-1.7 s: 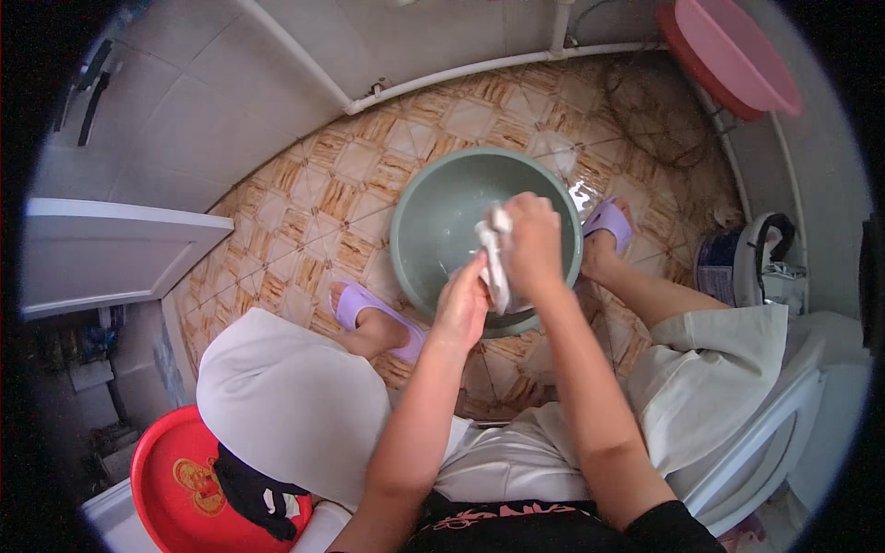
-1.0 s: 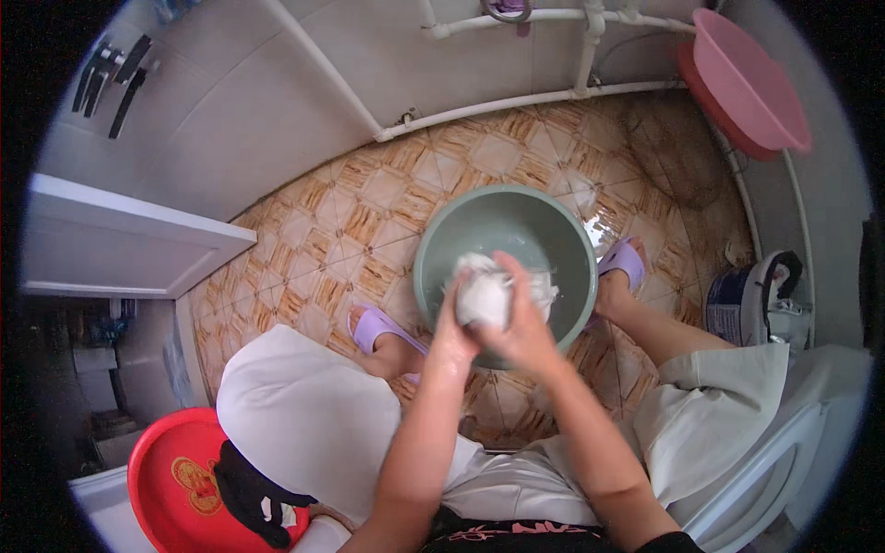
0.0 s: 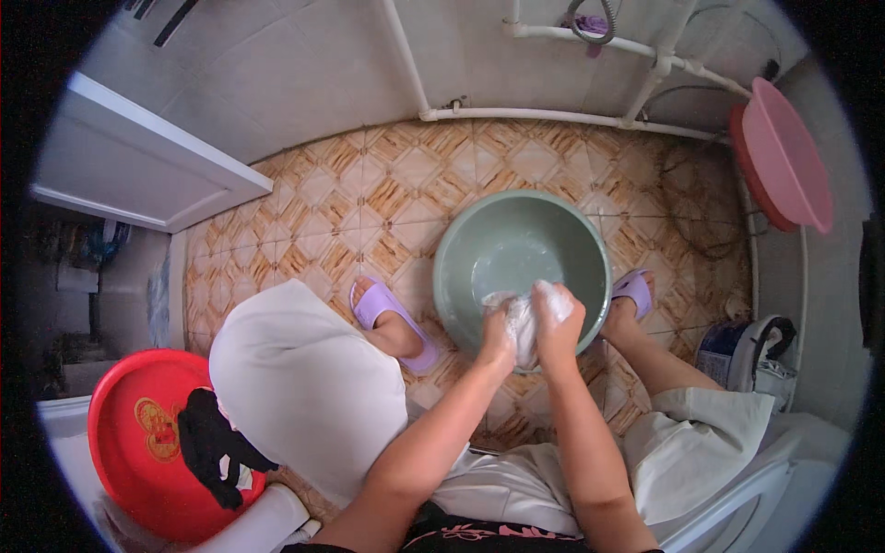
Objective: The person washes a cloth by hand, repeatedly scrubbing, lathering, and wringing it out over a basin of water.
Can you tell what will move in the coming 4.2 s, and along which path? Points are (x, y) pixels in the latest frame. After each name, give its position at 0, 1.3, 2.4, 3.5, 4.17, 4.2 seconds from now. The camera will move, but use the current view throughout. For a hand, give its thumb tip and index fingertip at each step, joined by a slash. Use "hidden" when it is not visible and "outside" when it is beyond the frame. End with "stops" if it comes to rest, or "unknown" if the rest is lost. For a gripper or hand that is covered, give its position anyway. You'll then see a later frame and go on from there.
white cloth garment: (524, 321) (538, 274) (529, 285) (505, 290) (526, 302) (527, 296)
left hand: (513, 297)/(526, 297) (499, 285)/(509, 300) (501, 270)/(527, 262) (497, 304)/(516, 292) (517, 306)/(531, 287) (517, 305)/(531, 285)
right hand: (534, 291)/(540, 295) (538, 301)/(545, 306) (561, 283)/(563, 281) (496, 310)/(510, 317) (532, 296)/(537, 303) (537, 294)/(540, 303)

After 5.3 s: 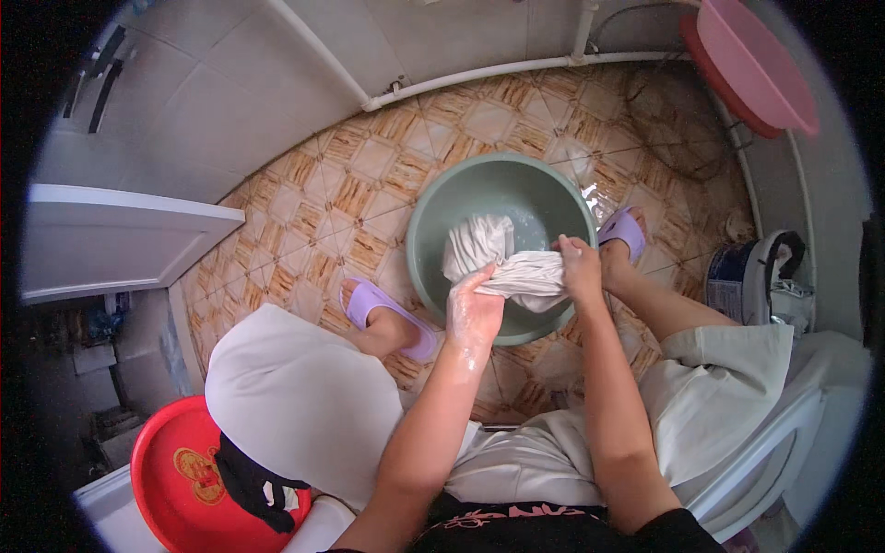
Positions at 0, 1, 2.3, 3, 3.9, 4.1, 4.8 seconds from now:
white cloth garment: (501, 263) (483, 259) (497, 278) (509, 281) (481, 253) (462, 261) (508, 277)
left hand: (483, 263)/(494, 246) (496, 281)/(504, 270) (468, 258)/(493, 246) (467, 253)/(491, 243) (442, 248)/(468, 229) (443, 257)/(465, 245) (493, 269)/(507, 258)
right hand: (559, 243)/(558, 243) (489, 272)/(497, 266) (516, 271)/(518, 249) (558, 242)/(537, 261) (510, 283)/(508, 261) (481, 280)/(480, 250) (506, 263)/(519, 260)

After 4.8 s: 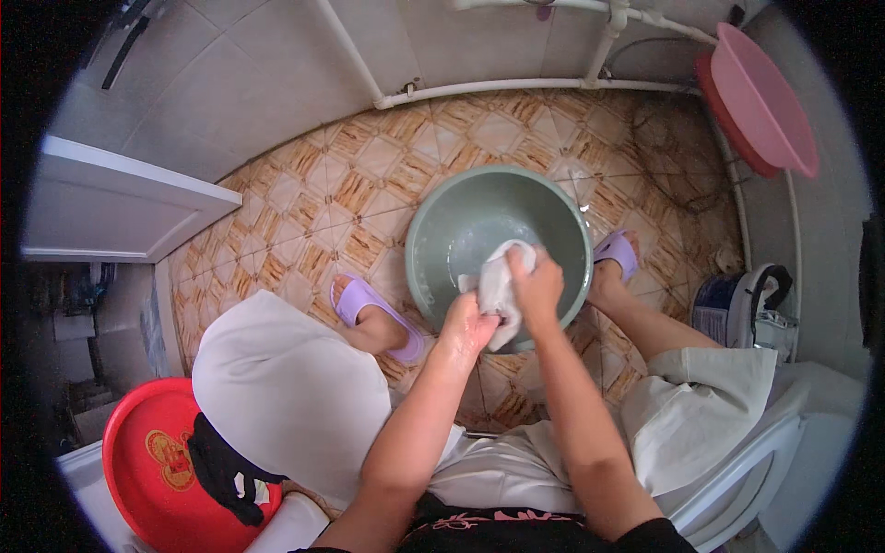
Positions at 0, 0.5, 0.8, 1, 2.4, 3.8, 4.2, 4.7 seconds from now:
white cloth garment: (499, 286) (488, 276) (479, 264) (488, 262) (507, 296) (535, 252) (497, 283) (505, 294)
left hand: (485, 277)/(499, 267) (476, 273)/(486, 259) (473, 271)/(472, 241) (476, 276)/(476, 230) (480, 277)/(496, 280) (492, 282)/(489, 249) (465, 249)/(486, 250) (468, 284)/(488, 275)
right hand: (500, 272)/(512, 270) (509, 250)/(515, 244) (514, 257)/(517, 255) (547, 239)/(541, 228) (455, 295)/(474, 301) (564, 238)/(576, 228) (508, 258)/(520, 243) (456, 297)/(466, 297)

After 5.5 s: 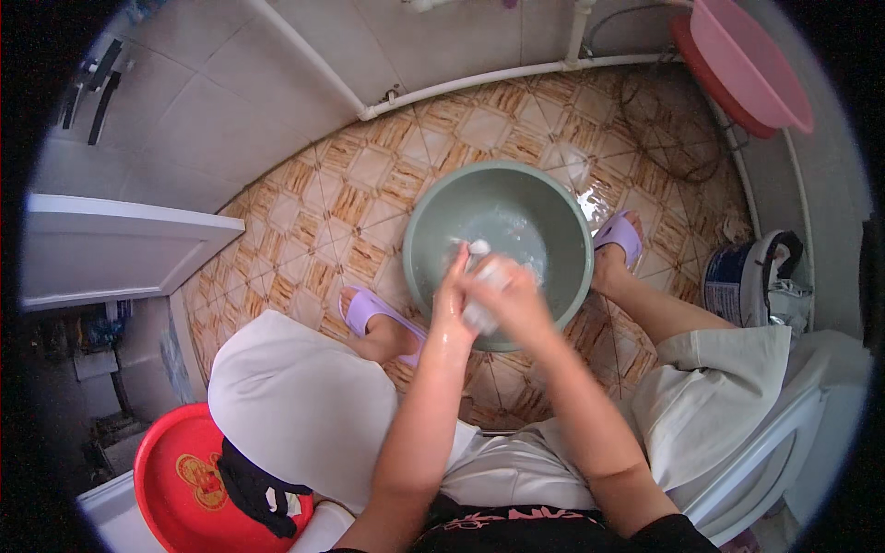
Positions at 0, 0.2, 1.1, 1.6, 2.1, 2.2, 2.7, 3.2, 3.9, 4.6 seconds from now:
white cloth garment: (484, 283) (492, 289) (514, 253) (493, 254) (496, 260) (497, 267) (498, 263) (500, 259) (498, 259) (492, 274)
left hand: (457, 253)/(483, 245) (494, 269)/(510, 267) (455, 265)/(447, 250) (516, 315)/(503, 272) (523, 312)/(514, 284) (521, 320)/(514, 293) (528, 324)/(514, 280) (521, 328)/(508, 293) (534, 319)/(521, 280) (529, 318)/(512, 279)
right hand: (493, 266)/(490, 265) (486, 263)/(494, 266) (602, 167)/(600, 166) (504, 237)/(518, 209) (479, 255)/(482, 247) (484, 246)/(491, 237) (499, 227)/(504, 214) (474, 269)/(478, 252) (508, 228)/(515, 215) (486, 260)/(490, 237)

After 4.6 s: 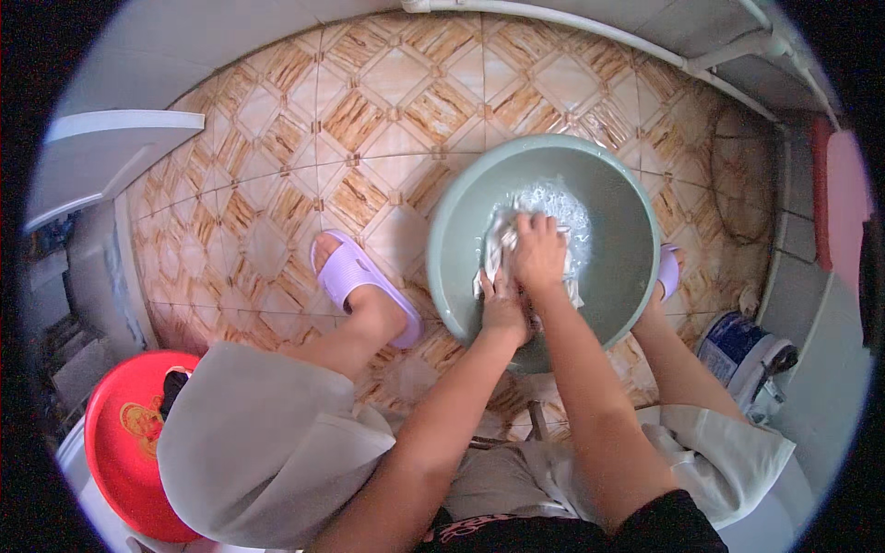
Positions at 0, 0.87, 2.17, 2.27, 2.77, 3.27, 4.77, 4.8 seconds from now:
white cloth garment: (512, 256) (567, 298) (533, 298) (539, 306) (559, 301) (583, 299) (632, 337) (635, 343)
left hand: (536, 316)/(531, 267) (550, 291)/(565, 278) (523, 308)/(532, 287) (517, 303)/(525, 281) (550, 326)/(562, 285) (537, 287)/(547, 257) (574, 343)/(573, 296) (579, 342)/(578, 298)
right hand: (511, 239)/(524, 212) (590, 273)/(597, 270) (554, 318)/(555, 319) (521, 347)/(524, 341) (597, 301)/(593, 304) (647, 312)/(644, 294) (728, 339)/(705, 315) (728, 338)/(707, 315)

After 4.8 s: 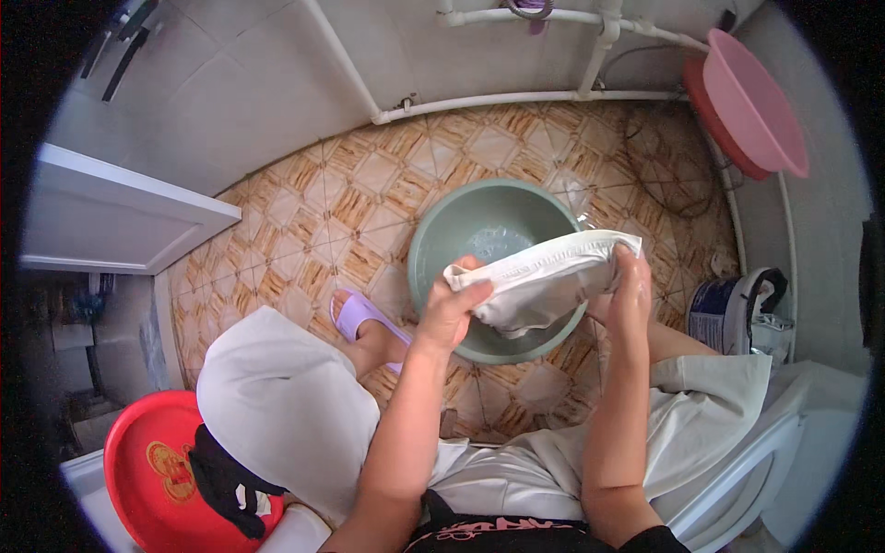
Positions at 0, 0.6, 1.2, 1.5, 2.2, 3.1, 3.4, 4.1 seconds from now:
white cloth garment: (542, 281) (516, 300) (518, 287) (506, 295) (512, 297) (513, 293) (505, 305) (530, 299)
left hand: (494, 288)/(492, 265) (490, 287)/(515, 265) (498, 284)/(520, 273) (503, 294)/(522, 281) (507, 286)/(529, 273) (473, 264)/(485, 278) (500, 286)/(516, 284) (500, 278)/(505, 272)
right hand: (621, 247)/(602, 245) (481, 303)/(493, 303) (497, 295)/(505, 294) (528, 270)/(532, 278) (526, 276)/(530, 272) (516, 288)/(506, 289) (513, 278)/(519, 288) (573, 242)/(563, 263)

